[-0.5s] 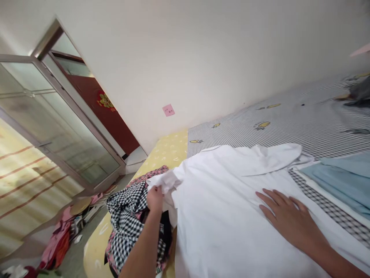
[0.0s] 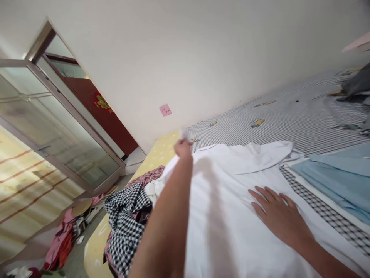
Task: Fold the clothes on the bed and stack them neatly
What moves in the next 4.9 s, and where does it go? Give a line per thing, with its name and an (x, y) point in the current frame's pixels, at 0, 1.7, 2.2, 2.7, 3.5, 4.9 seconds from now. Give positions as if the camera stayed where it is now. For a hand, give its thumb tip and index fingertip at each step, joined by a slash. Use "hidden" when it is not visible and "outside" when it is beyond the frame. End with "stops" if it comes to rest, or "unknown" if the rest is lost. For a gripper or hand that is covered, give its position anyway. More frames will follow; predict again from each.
white long-sleeved shirt: hidden (237, 214) (244, 204) (246, 212) (249, 235) (253, 226)
right hand: (257, 203)/(250, 192) (236, 183)/(235, 185) (235, 146)/(232, 138) (259, 196)/(252, 186) (264, 213)/(257, 201) (248, 233)/(242, 233)

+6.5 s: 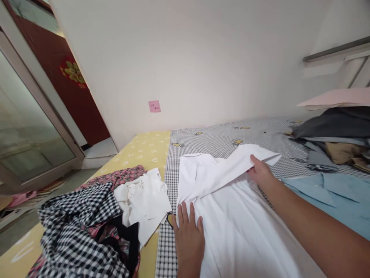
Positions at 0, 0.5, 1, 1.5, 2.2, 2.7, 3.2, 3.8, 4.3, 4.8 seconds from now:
white long-sleeved shirt: (228, 212) (223, 215) hidden hidden (221, 210) (223, 212) (224, 211) (220, 212) (222, 213) (228, 222)
right hand: (248, 156)/(248, 154) (225, 189)/(216, 183) unknown

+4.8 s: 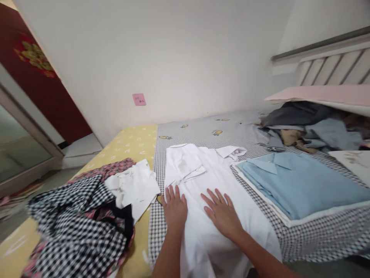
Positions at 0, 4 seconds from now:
white long-sleeved shirt: (205, 197) (203, 218)
right hand: (205, 208)/(200, 196) (235, 256)/(225, 243)

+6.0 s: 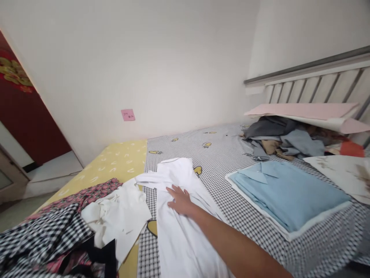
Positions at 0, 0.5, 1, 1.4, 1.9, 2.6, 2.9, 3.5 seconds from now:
white long-sleeved shirt: (185, 215) (190, 230) (188, 230) (194, 236) (193, 233) (199, 241) (197, 236) (197, 237)
right hand: (166, 205)/(166, 189) outside outside outside outside outside outside outside

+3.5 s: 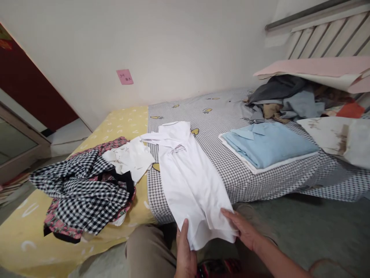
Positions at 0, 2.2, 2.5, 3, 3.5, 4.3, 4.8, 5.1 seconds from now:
white long-sleeved shirt: (190, 178) (181, 168) (181, 168) (181, 168) (179, 164) (179, 159) (179, 165) (181, 161)
right hand: (220, 210)/(218, 214) (195, 153)/(199, 146) (195, 145)/(198, 139) (196, 142)/(197, 136) (195, 141)/(196, 136) (202, 138)/(199, 132) (190, 145)/(189, 139) (190, 143)/(190, 138)

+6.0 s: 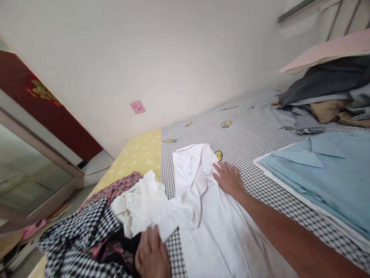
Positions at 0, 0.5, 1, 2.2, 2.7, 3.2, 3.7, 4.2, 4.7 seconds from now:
white long-sleeved shirt: (214, 207) (221, 217) (223, 218) (219, 221) (218, 228) (223, 229) (215, 214) (217, 209) (219, 211)
left hand: (157, 240)/(153, 221) (159, 246)/(156, 232) (166, 229)/(165, 231) (142, 266)/(150, 247) (128, 208)/(129, 215) (157, 192)/(157, 192) (240, 255)/(244, 257) outside outside
right hand: (215, 172)/(214, 164) (231, 199)/(226, 186) (240, 205)/(233, 194) (240, 204)/(233, 194) (240, 203)/(232, 193) (240, 202)/(231, 192) (241, 202)/(232, 193) (244, 204)/(234, 195) outside/(299, 270)

